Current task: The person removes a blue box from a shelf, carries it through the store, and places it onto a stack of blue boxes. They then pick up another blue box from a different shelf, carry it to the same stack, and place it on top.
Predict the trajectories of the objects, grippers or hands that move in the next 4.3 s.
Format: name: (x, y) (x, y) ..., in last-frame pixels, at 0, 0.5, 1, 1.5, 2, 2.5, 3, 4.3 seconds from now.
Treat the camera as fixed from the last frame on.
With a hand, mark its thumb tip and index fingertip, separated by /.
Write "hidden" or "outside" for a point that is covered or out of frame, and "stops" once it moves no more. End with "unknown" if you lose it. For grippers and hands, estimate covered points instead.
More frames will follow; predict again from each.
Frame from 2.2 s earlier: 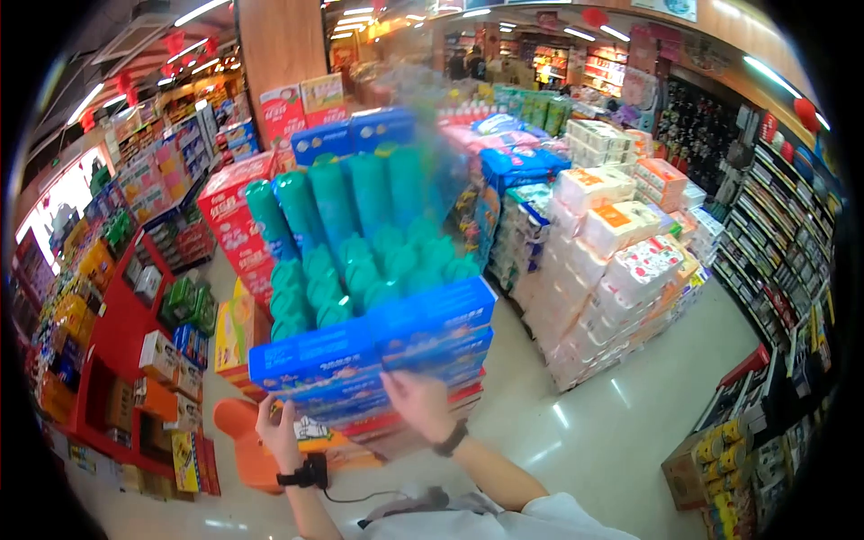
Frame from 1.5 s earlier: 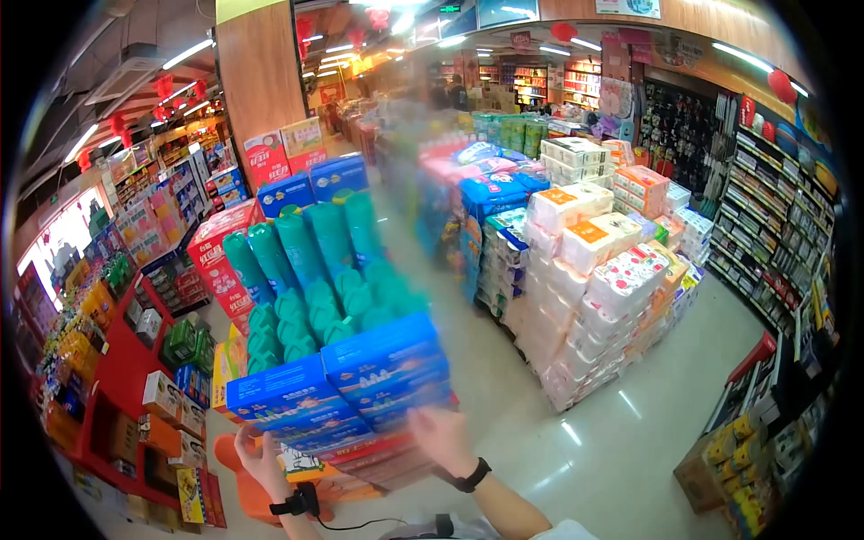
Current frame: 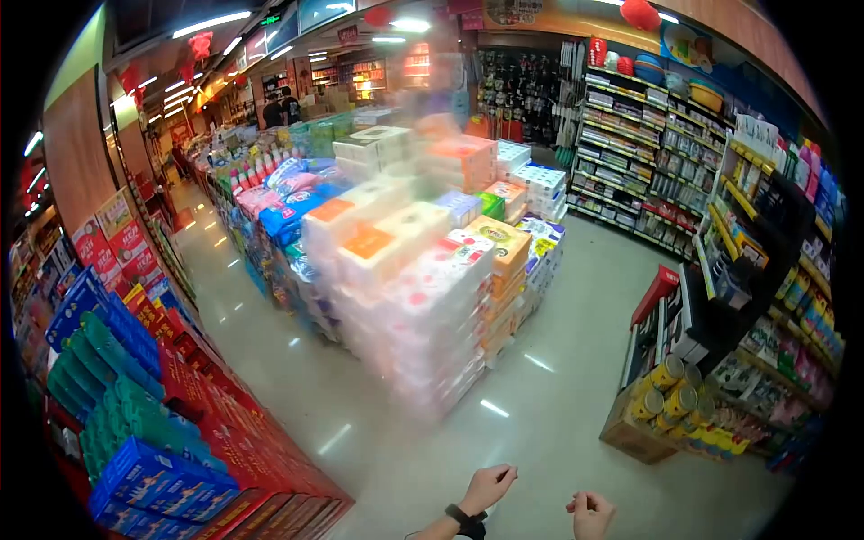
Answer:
left hand: (516, 472)/(514, 476) (585, 466)/(589, 464) (663, 465)/(661, 454) (702, 476)/(702, 466) (709, 463)/(713, 445) (685, 430)/(684, 436) (703, 474)/(701, 481) (786, 421)/(784, 425)
right hand: (578, 497)/(576, 498) (604, 411)/(596, 420) (678, 395)/(670, 402) (725, 417)/(721, 422) (726, 403)/(720, 409) (714, 401)/(711, 404) (753, 464)/(751, 466) unknown

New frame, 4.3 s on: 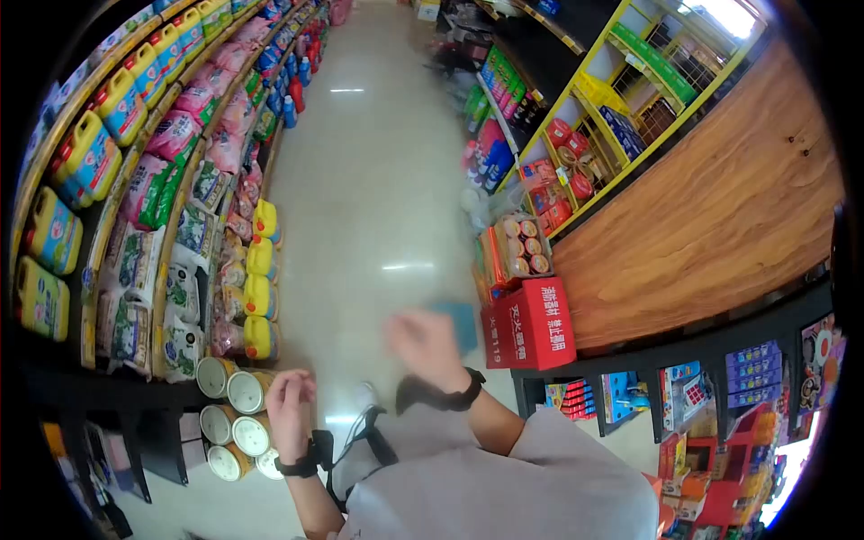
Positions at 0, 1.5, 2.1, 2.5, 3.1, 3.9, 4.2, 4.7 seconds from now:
blue mosquito repellent box: hidden outside outside outside outside (552, 5) outside outside
left hand: (298, 376)/(307, 377) (365, 37)/(368, 41) (450, 3)/(449, 7) outside outside (546, 1)/(547, 6) outside outside
right hand: (386, 320)/(388, 328) (414, 27)/(414, 30) (478, 21)/(480, 23) outside outside (548, 3)/(554, 5) outside outside

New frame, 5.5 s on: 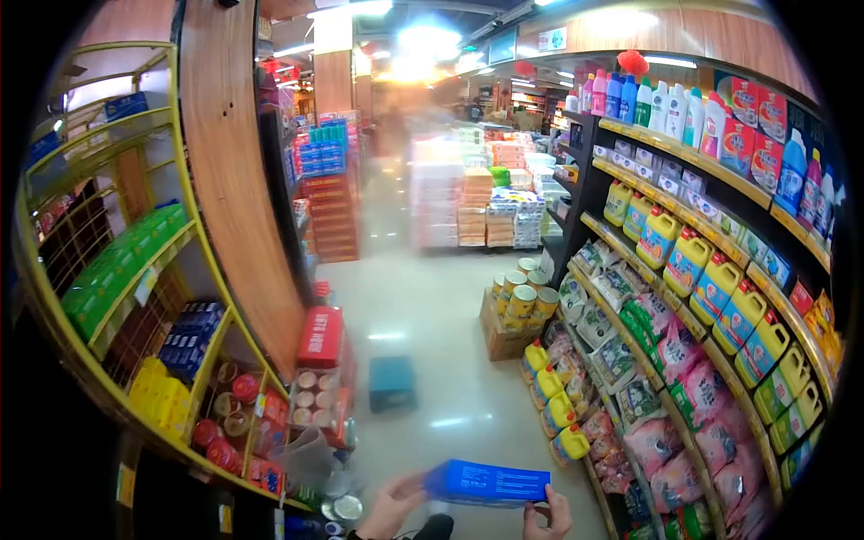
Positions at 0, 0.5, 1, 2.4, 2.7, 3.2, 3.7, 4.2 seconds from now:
blue mosquito repellent box: (489, 483) (465, 340) (458, 266) (424, 191) (411, 176) (402, 170) (391, 160) (381, 155)
left hand: (426, 492)/(429, 476) (420, 349)/(422, 343) (432, 272)/(429, 273) (408, 192)/(408, 194) (399, 173)/(397, 177) (391, 170)/(389, 173) (380, 165)/(379, 164) (373, 158)/(371, 158)
right hand: (534, 506)/(542, 490) (500, 356)/(506, 338) (483, 276)/(487, 262) (439, 192)/(440, 187) (423, 177)/(424, 173) (413, 170)/(414, 165) (401, 159)/(402, 155) (390, 154)/(391, 151)

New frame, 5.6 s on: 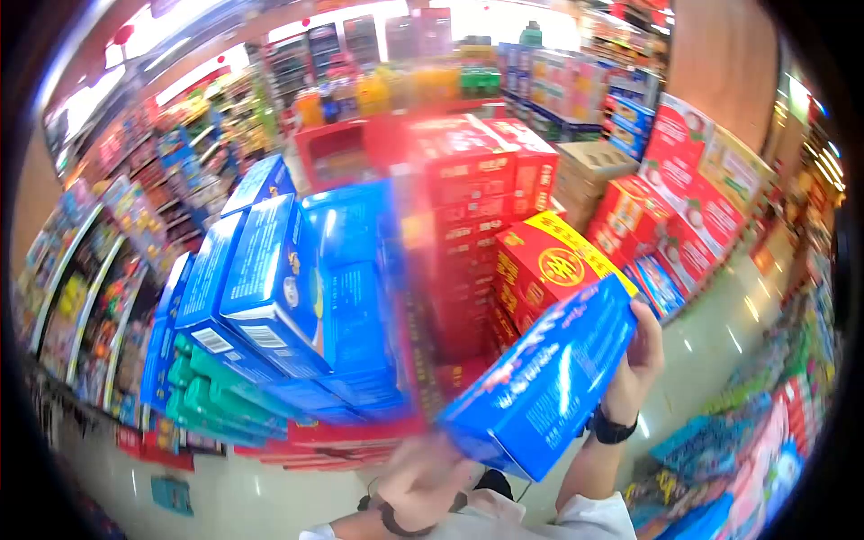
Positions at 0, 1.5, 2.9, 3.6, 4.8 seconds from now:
blue mosquito repellent box: (543, 377) (308, 193) hidden (178, 355) hidden
left hand: (469, 462)/(448, 440) (434, 276)/(393, 229) (543, 539)/(556, 530) outside unknown
right hand: (603, 337)/(626, 304) (351, 147)/(335, 132) (636, 479)/(640, 468) outside unknown

